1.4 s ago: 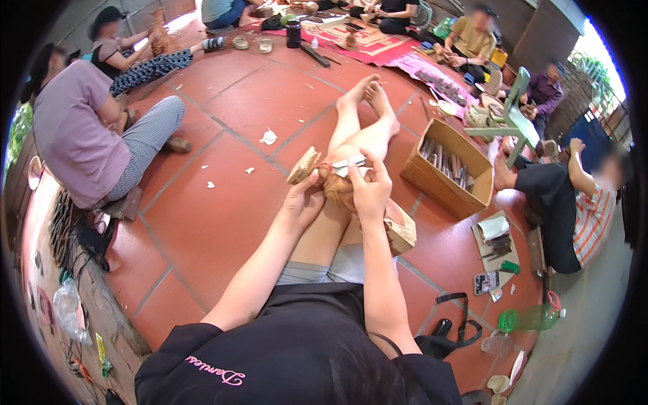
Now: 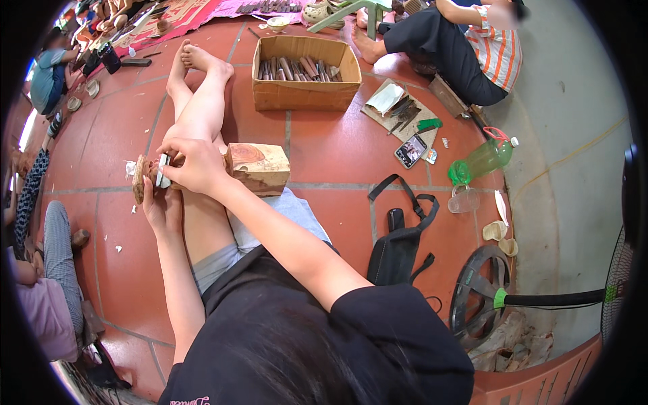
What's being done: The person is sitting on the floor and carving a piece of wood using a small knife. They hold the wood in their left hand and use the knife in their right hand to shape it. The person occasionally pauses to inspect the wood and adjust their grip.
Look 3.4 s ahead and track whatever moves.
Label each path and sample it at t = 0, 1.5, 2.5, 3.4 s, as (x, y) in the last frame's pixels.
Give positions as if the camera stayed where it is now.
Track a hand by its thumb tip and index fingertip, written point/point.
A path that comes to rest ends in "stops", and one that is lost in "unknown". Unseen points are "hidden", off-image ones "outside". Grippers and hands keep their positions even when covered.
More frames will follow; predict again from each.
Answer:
small gray folded sandpaper: (163, 170) (167, 150) (162, 154) (168, 152)
right hand: (167, 164)/(167, 148) (168, 152)/(172, 137) (164, 153)/(168, 138) (171, 150)/(174, 138)

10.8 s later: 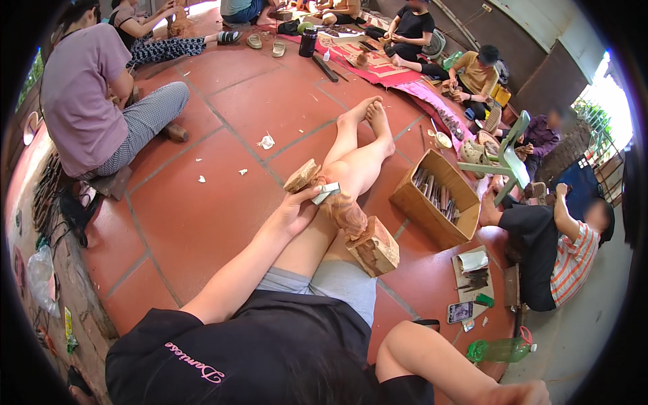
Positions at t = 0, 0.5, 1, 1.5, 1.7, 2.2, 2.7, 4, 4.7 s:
small gray folded sandpaper: (326, 192) (325, 191) (319, 193) (313, 191) (309, 189) (320, 191) (338, 192) (334, 207) (360, 207)
left hand: (318, 187)/(324, 177) (316, 187)/(322, 176) (312, 189)/(316, 174) (302, 178)/(314, 171) (293, 174)/(308, 168) (296, 174)/(308, 166) (295, 174)/(306, 166) (299, 174)/(308, 164) (301, 178)/(309, 167)

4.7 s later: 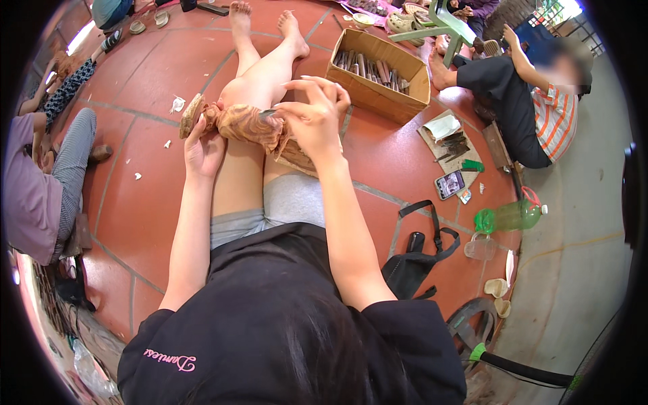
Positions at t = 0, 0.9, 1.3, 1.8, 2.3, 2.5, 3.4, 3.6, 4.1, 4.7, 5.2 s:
small gray folded sandpaper: (267, 113) (252, 129) (249, 131) (264, 122) (282, 101) (263, 119) (279, 95) (256, 114) (268, 113) (251, 105) (248, 109)
right hand: (278, 116)/(277, 113) (272, 122)/(272, 120) (268, 126)/(272, 123) (274, 125)/(281, 120) (280, 111)/(289, 114) (272, 116)/(281, 118) (276, 102)/(284, 109) (264, 107)/(274, 113) (267, 103)/(275, 104) (256, 104)/(265, 105) (252, 105)/(260, 106)

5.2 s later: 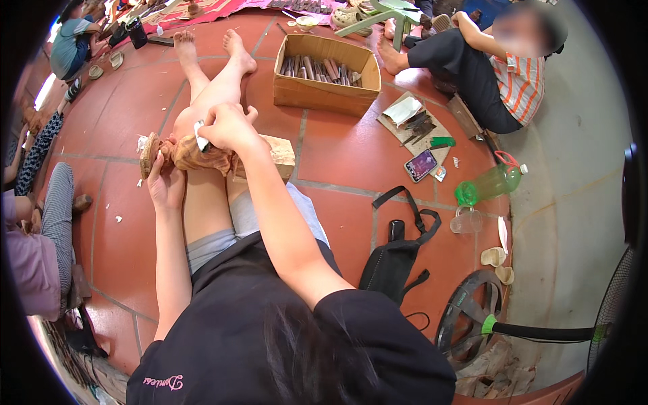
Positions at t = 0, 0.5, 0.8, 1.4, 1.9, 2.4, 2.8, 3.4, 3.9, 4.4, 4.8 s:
small gray folded sandpaper: (201, 135) (201, 136) (202, 131) (189, 137) (193, 136) (192, 126) (188, 131) (186, 135) (192, 133) (183, 137) (185, 134)
right hand: (204, 131)/(212, 130) (205, 137)/(213, 136) (205, 132)/(213, 132) (191, 133)/(197, 131) (196, 135)/(204, 133) (198, 131)/(205, 119) (193, 134)/(189, 129) (190, 136)/(188, 126) (199, 136)/(196, 126) (190, 137)/(187, 129) (192, 134)/(190, 126)

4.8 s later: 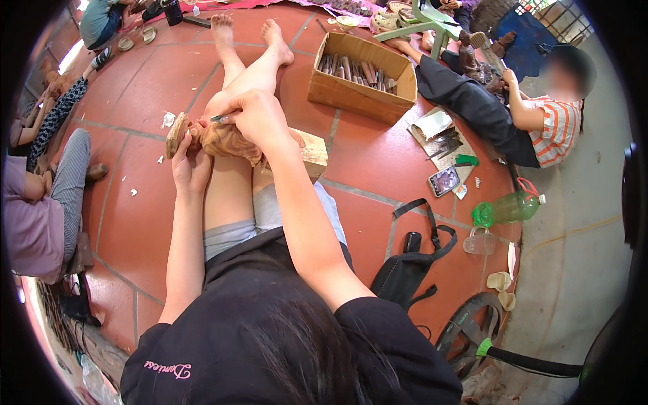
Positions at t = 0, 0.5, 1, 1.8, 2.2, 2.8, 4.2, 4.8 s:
small gray folded sandpaper: (219, 118) (230, 115) (229, 114) (229, 115) (232, 115) (227, 113) (230, 116) (248, 118)
right hand: (226, 119)/(224, 111) (237, 118)/(237, 110) (236, 115)/(237, 106) (233, 116)/(234, 107) (238, 117)/(238, 109) (234, 116)/(236, 107) (242, 109)/(238, 102) (250, 112)/(252, 109)

